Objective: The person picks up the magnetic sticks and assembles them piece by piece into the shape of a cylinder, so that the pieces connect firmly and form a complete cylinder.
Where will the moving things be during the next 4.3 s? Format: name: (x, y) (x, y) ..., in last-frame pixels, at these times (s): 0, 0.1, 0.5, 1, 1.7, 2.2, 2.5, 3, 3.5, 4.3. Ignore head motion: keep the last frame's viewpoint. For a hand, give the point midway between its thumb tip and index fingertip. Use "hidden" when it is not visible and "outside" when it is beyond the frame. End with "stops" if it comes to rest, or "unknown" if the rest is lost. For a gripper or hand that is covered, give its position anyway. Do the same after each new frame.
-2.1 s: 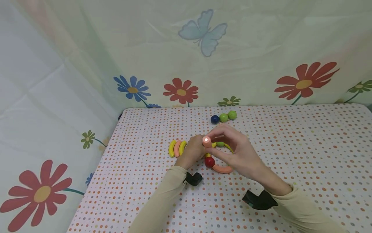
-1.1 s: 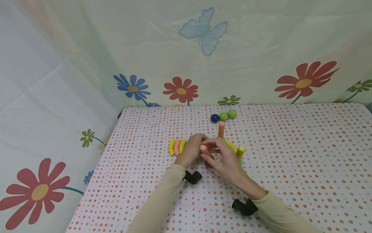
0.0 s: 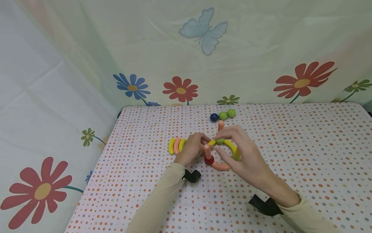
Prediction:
green magnetic ball: (231, 113) (231, 113) (231, 113) (231, 114) (237, 121) (242, 118) (233, 114) (224, 118) stops
right hand: (225, 146) (234, 141) (257, 129) (238, 116) (242, 123) (246, 119) (238, 117) (228, 121) (227, 123) (232, 114)

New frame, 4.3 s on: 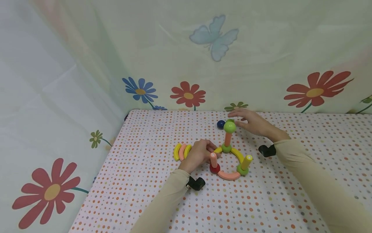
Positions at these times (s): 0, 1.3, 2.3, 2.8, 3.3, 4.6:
green magnetic ball: (231, 120) (249, 148) (253, 156) stops
dark blue magnetic ball: (221, 124) (221, 124) (221, 124) (221, 124) (221, 124) (206, 139)
left hand: (226, 153) (227, 153) (227, 154) (226, 153) (225, 147) (219, 141)
right hand: (239, 121) (254, 149) (258, 162) (256, 159) (251, 171) (250, 173)

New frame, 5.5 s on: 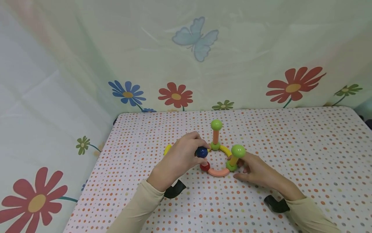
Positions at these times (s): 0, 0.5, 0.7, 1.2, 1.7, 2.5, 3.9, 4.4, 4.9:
yellow curved magnetic stick: (177, 154) (177, 154) (177, 154) (177, 154) (186, 150) (204, 132) (202, 136) (204, 134) (204, 134)
left hand: (217, 156) (220, 155) (220, 154) (191, 144) (194, 151) (215, 132) (214, 130) (205, 138) (218, 161)
right hand: (239, 168) (239, 168) (244, 164) (237, 125) (221, 128) (222, 129) (211, 155) (246, 122) (228, 144)

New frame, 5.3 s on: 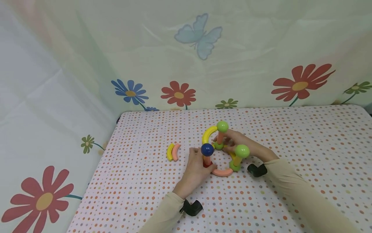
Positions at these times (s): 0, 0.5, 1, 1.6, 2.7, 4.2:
pink straight magnetic stick: (207, 160) (208, 142) (215, 135) stops
green magnetic ball: (223, 127) (239, 132) (236, 146) stops
green magnetic ball: (242, 151) (225, 158) (202, 149) stops
dark blue magnetic ball: (208, 150) (207, 131) (215, 124) stops
yellow curved magnetic stick: (208, 133) (223, 125) (231, 129) stops
pink curved magnetic stick: (174, 151) (174, 151) (174, 151) hidden (186, 148) (197, 137)
left hand: (221, 161) (219, 146) (224, 141) (199, 138) (197, 147) (210, 127)
right hand: (227, 146) (240, 153) (242, 165) (241, 122) (220, 127) (210, 153)

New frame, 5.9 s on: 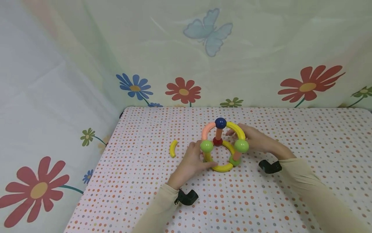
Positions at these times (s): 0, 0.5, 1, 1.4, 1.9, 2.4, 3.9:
pink straight magnetic stick: (219, 134) (219, 134) (232, 136) (236, 149) (235, 153) stops
green magnetic ball: (241, 146) (242, 146) (228, 152) (208, 145) (204, 144) stops
green magnetic ball: (206, 146) (207, 146) (205, 129) (213, 120) (218, 120) stops
dark blue magnetic ball: (220, 123) (221, 123) (235, 124) (238, 137) (238, 142) stops
yellow curved magnetic stick: (236, 128) (236, 129) (242, 140) (226, 150) (222, 151) stops
pink curved magnetic stick: (206, 129) (207, 129) (220, 120) (232, 122) (237, 126) stops
yellow curved magnetic stick: (173, 148) (173, 148) (173, 148) (173, 148) (173, 148) (173, 148) (208, 123)
left hand: (220, 152) (222, 154) (219, 146) (222, 138) (222, 139) (191, 138) (217, 125)
right hand: (239, 138) (226, 140) (236, 146) (243, 157) (251, 146) (228, 120) (224, 123)

